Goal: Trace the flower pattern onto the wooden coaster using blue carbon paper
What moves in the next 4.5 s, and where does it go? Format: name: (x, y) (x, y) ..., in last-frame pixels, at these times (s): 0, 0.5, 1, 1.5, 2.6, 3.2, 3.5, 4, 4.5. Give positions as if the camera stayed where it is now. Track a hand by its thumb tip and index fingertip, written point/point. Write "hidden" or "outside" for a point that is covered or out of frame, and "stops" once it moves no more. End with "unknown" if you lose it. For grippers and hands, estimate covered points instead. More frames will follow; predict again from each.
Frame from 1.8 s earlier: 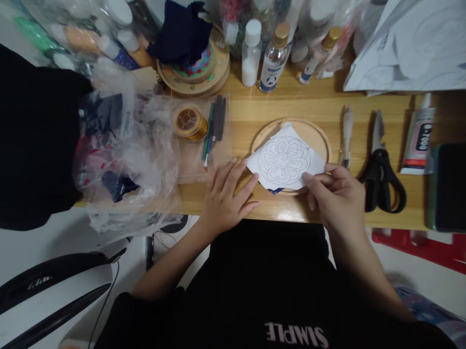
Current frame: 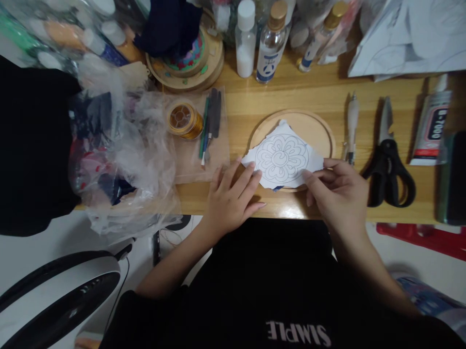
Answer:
left hand: (266, 202)/(260, 173) (265, 201)/(260, 173) (264, 201)/(260, 173) (265, 201)/(260, 173) (266, 196)/(261, 174) (258, 188)/(262, 173) (258, 171)/(257, 165) (261, 162)/(253, 169) (259, 158)/(254, 163)
right hand: (302, 171)/(312, 166) (303, 168)/(307, 169) (299, 159)/(302, 164) (296, 160)/(307, 167) (295, 159)/(304, 157) (271, 172)/(276, 172) (269, 172)/(277, 171) stops

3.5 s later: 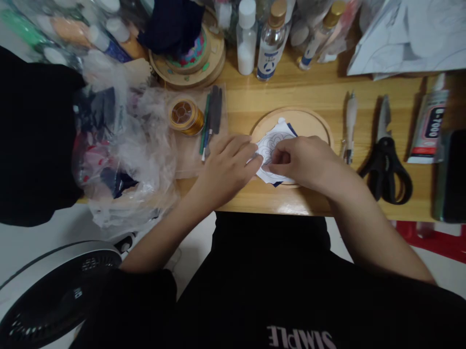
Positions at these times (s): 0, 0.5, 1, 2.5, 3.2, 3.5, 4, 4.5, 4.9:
left hand: (257, 167)/(256, 161) (260, 158)/(252, 165) (257, 154)/(253, 159) (247, 173)/(257, 172) (270, 190)/(274, 170) stops
right hand: (267, 169)/(276, 167) (267, 169)/(276, 166) (269, 169)/(277, 165) (274, 171)/(275, 169) (278, 174)/(270, 156) (276, 178)/(272, 163) (295, 194)/(299, 171) (292, 197)/(293, 176) (292, 195)/(294, 176)

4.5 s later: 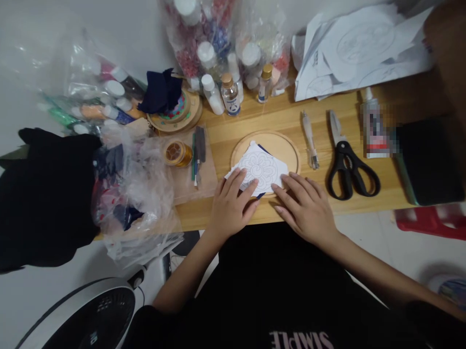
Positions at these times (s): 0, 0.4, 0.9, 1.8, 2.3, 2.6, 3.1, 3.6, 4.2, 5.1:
clear pen with white grip: (309, 140) (309, 140) (309, 140) (288, 158) (277, 170) (278, 171) (285, 168) (285, 167) (284, 166) (323, 156)
left hand: (256, 200)/(257, 182) (257, 201)/(258, 185) (258, 201)/(259, 184) (252, 193)/(259, 183) (254, 192)/(259, 182) (254, 192)/(259, 182) (261, 191)/(264, 179) (254, 182)/(249, 179) (250, 175)/(258, 158) (250, 177)/(260, 153)
right hand: (276, 205)/(273, 186) (276, 203)/(274, 187) (299, 153)/(303, 135) (275, 166)/(279, 152) (267, 178)/(265, 164) (268, 178)/(266, 165) (271, 177)/(271, 163) (270, 177)/(271, 162) (269, 177)/(270, 160) (299, 135)/(294, 144)

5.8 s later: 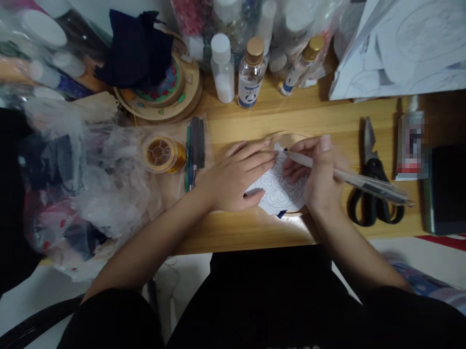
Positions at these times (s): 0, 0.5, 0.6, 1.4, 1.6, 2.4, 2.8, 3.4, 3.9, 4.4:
clear pen with white grip: (348, 177) (343, 177) (343, 178) (346, 174) (347, 174) (345, 177) (346, 175) (371, 160) (375, 163) (367, 183)
left hand: (263, 189)/(276, 164) (260, 183)/(275, 163) (258, 181)/(275, 163) (257, 181)/(270, 177) (258, 181)/(270, 177) (258, 177)/(261, 179) (256, 177)/(270, 164) (258, 177)/(256, 180) (258, 178)/(264, 180) (256, 181)/(267, 181)
right hand: (322, 137)/(290, 155) (311, 137)/(290, 162) (312, 137)/(290, 161) (316, 135)/(289, 156) (317, 135)/(289, 156) (310, 136)/(290, 160) (309, 135)/(287, 155) (353, 113)/(309, 143) (342, 117)/(300, 148) (309, 144)/(291, 161)

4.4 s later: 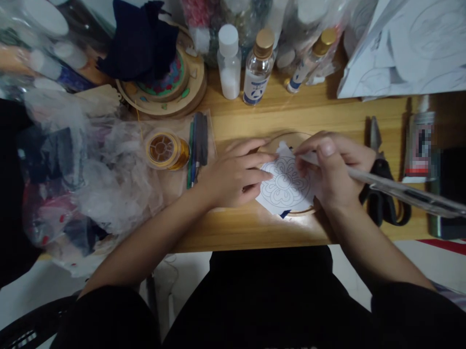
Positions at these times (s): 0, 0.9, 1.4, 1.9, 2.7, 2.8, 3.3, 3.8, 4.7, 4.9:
clear pen with white grip: (380, 183) (352, 178) (346, 178) (343, 176) stops
left hand: (260, 179)/(271, 180) (266, 181)/(260, 186) stops
right hand: (319, 142)/(298, 159) (289, 163)/(281, 170) (282, 164)/(276, 173) stops

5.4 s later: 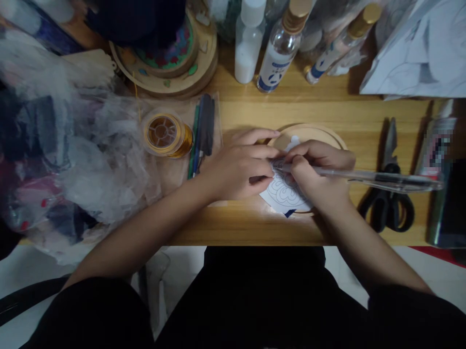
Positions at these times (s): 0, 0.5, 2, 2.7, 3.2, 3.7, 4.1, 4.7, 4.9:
clear pen with white grip: (358, 175) (359, 176) (361, 175) (362, 175) (377, 181) (363, 181) stops
right hand: (291, 159)/(286, 165) (291, 158)/(286, 164) (296, 153)/(287, 159) (298, 153)/(289, 158) (307, 153)/(297, 157) (298, 155)/(288, 158) stops

